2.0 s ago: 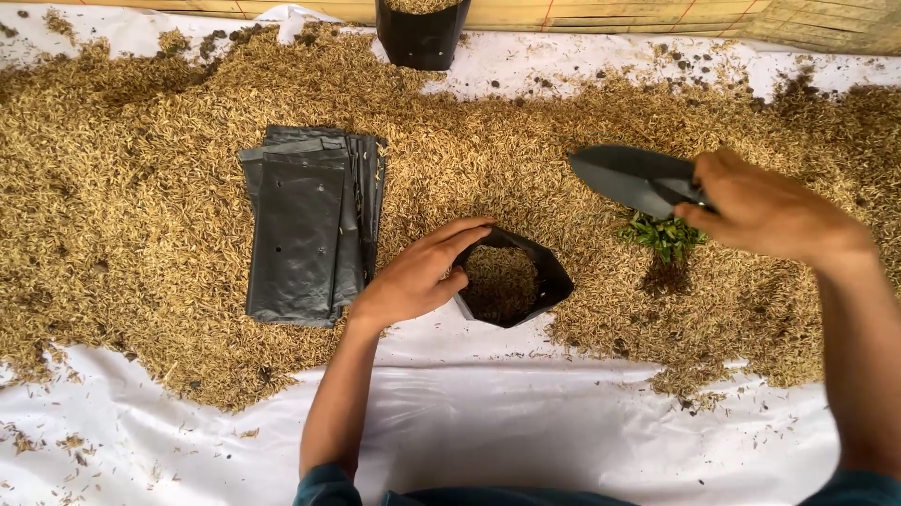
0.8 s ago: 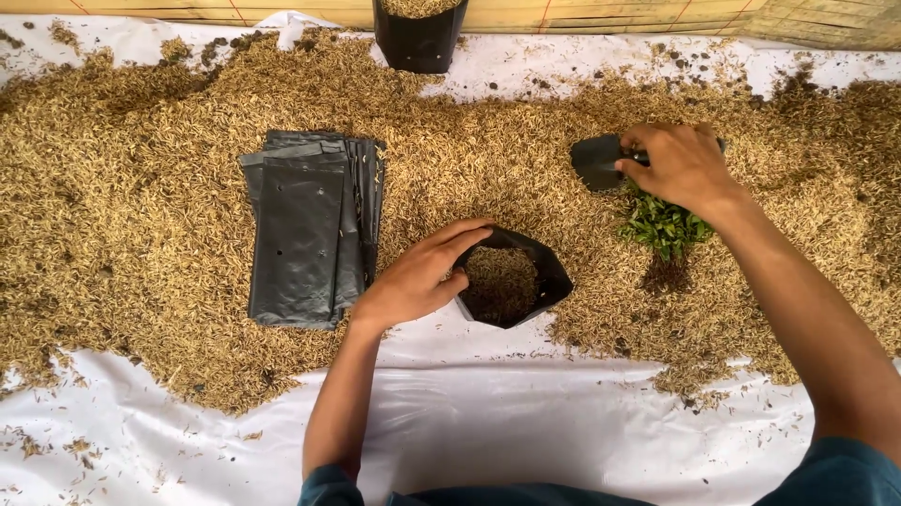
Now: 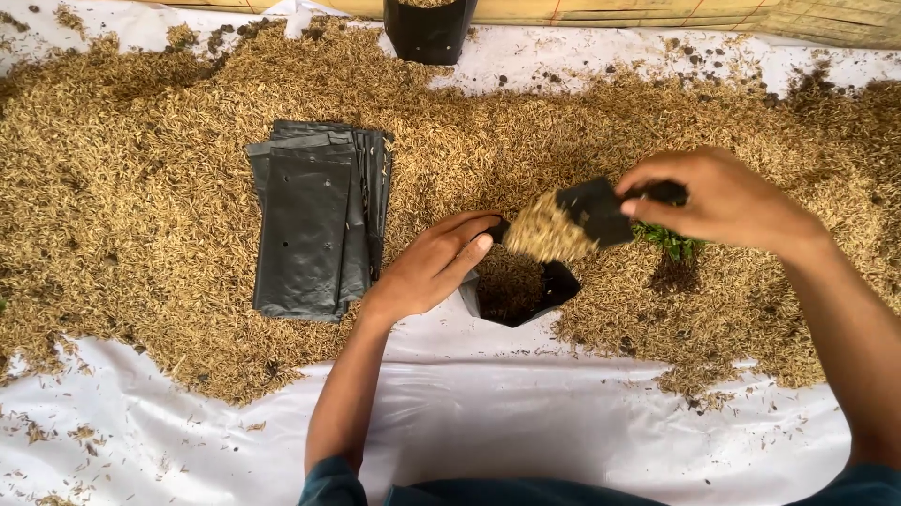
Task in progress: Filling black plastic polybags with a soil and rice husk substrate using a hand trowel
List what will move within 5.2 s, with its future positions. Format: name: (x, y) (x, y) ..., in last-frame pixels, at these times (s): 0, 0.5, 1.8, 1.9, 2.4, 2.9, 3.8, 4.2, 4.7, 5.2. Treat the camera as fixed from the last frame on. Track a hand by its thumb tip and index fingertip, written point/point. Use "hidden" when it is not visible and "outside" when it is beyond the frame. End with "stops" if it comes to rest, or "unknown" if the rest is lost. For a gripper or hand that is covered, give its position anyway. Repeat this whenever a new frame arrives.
dark hand trowel: (598, 212) (581, 239) (617, 143) (619, 141) (608, 148) (572, 227) (624, 208) (652, 275) (559, 304) (571, 290)
left hand: (488, 239)/(501, 221) (490, 242)/(499, 221) (493, 245)/(504, 224) (492, 246)/(506, 228) (492, 244)/(503, 227) (483, 236)/(499, 219) (495, 248)/(507, 226) (478, 258)/(502, 234) (482, 258)/(503, 231) (493, 259)/(510, 233)
right hand: (633, 216)/(616, 197) (597, 232)/(589, 221) (637, 150)/(637, 126) (636, 148)/(638, 124) (633, 153)/(627, 135) (596, 237)/(584, 209) (610, 251)/(604, 221) (627, 266)/(616, 259) (548, 304)/(543, 300) (564, 289)/(571, 291)

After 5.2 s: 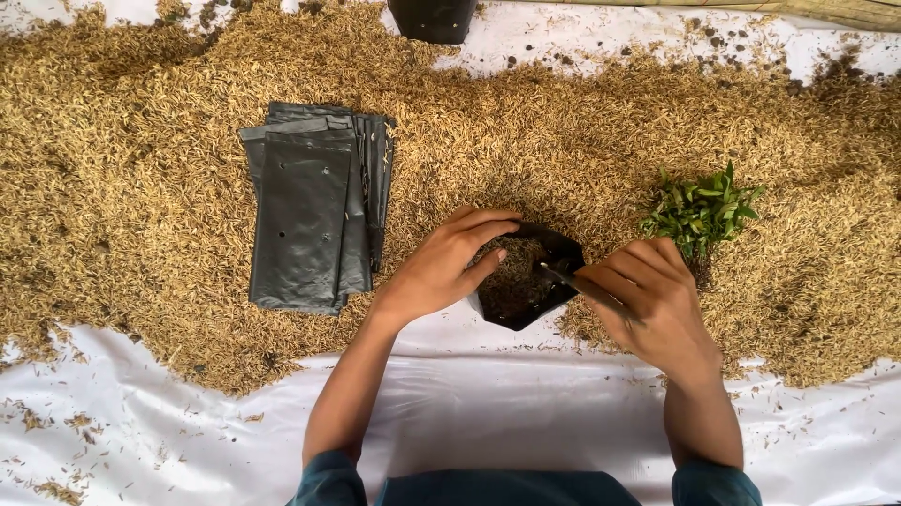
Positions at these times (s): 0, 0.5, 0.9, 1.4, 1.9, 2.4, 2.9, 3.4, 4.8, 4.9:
dark hand trowel: (584, 287) (578, 295) (558, 292) (565, 313) (571, 287) (569, 283) (551, 306) (567, 340) (553, 302) (562, 299)
left hand: (504, 253)/(521, 226) (504, 252)/(521, 233) (504, 251)/(522, 230) (499, 250)/(519, 226) (474, 266)/(513, 223) (478, 261)/(513, 220) (477, 259)/(515, 221) (476, 257)/(515, 219) (498, 254)/(522, 219) (497, 254)/(521, 221)
right hand: (577, 285)/(583, 287) (563, 290)/(561, 288) (551, 288)/(547, 281) (552, 313)/(551, 306) (567, 281)/(565, 284) (571, 276)/(564, 273) (552, 295)/(547, 289) (562, 333)/(559, 323) (555, 298)/(553, 286) (572, 294)/(563, 286)

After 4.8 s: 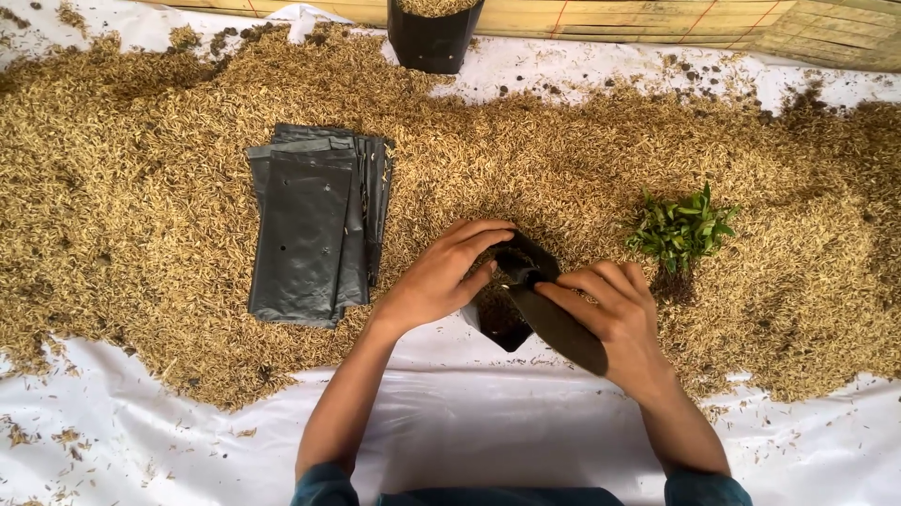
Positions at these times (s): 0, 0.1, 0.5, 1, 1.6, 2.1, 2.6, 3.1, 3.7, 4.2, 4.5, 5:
dark hand trowel: (543, 312) (551, 309) (575, 320) (574, 328) (557, 343) (546, 343) (534, 328) (534, 323) (611, 244) (627, 207) (704, 156) (626, 150)
left hand: (491, 267)/(513, 234) (490, 267)/(512, 236) (509, 347)/(527, 293) (494, 348)/(501, 342) (467, 339)/(512, 264) (450, 313)/(457, 309) (450, 312)/(462, 308) (461, 324)/(485, 250) (466, 331)/(485, 248) stops
right hand: (545, 309)/(543, 297) (561, 304)/(553, 297) (579, 314)/(576, 314) (583, 322)/(573, 318) (553, 343)/(548, 328) (540, 338)/(527, 327) (526, 324)/(520, 309) (506, 320)/(511, 301) (632, 263)/(639, 260) (640, 221)/(651, 219) (730, 162)/(730, 143) (634, 151)/(636, 146)

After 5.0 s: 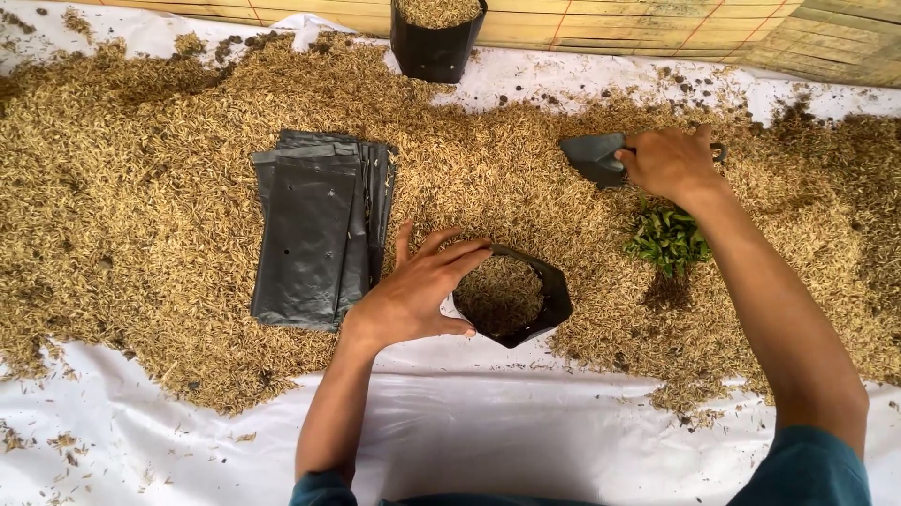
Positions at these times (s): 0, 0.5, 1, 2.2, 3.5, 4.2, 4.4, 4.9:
dark hand trowel: (619, 157) (606, 158) (618, 146) (654, 173) (605, 157) (573, 246) (573, 257) (580, 243)
left hand: (470, 335)/(489, 255) (467, 333)/(488, 253) (469, 336)/(490, 261) (478, 342)/(489, 241) (472, 344)/(490, 244) (483, 345)/(489, 239) stops
right hand: (627, 159)/(628, 154) (612, 157)/(613, 147) (633, 144)/(629, 106) (674, 171)/(664, 127) (622, 156)/(612, 136) (595, 241)/(571, 208) (587, 263)/(571, 223) (608, 255)/(620, 238)

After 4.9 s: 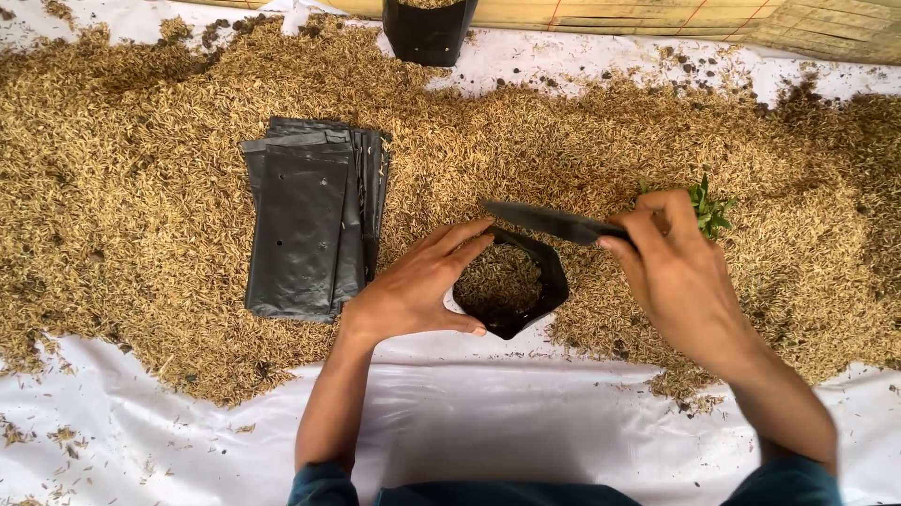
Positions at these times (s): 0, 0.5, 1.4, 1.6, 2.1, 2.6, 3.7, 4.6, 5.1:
dark hand trowel: (580, 229) (606, 282) (573, 301) (569, 299) (587, 291) (586, 323) (563, 296) (577, 297) (567, 291)
left hand: (481, 336)/(492, 236) (483, 344)/(490, 235) (492, 349)/(495, 232) (500, 340)/(498, 232) (481, 277)/(493, 254) (456, 257)/(481, 246) (453, 304)/(464, 294) (486, 265)/(495, 242) (490, 270)/(494, 241)
right hand: (609, 242)/(621, 224) (578, 282)/(580, 278) (558, 300)/(560, 299) (550, 299)/(555, 293) (588, 293)/(589, 296) (566, 324)/(568, 327) (571, 293)/(568, 292) (578, 294)/(576, 295) (570, 296)/(569, 291)

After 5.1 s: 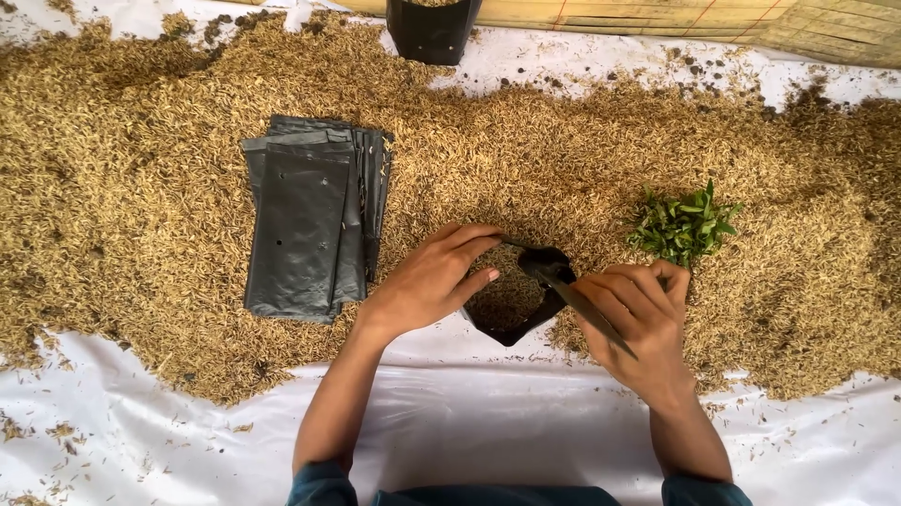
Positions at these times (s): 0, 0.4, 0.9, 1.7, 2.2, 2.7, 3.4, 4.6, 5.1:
dark hand trowel: (573, 297) (574, 300) (586, 317) (547, 332) (537, 341) (542, 323) (570, 307) (565, 321) (560, 343)
left hand: (495, 274)/(500, 244) (494, 272)/(501, 242) (488, 273)/(500, 251) (457, 319)/(470, 312) (483, 277)/(494, 243) (491, 283)/(500, 233) (506, 286)/(509, 234) (519, 285)/(520, 242) (499, 269)/(512, 251)
right hand: (575, 302)/(575, 296) (578, 301)/(575, 299) (577, 313)/(580, 321) (542, 328)/(537, 332) (524, 331)/(523, 320) (541, 316)/(536, 302) (574, 309)/(571, 307) (571, 317)/(568, 317) (559, 341)/(557, 338)

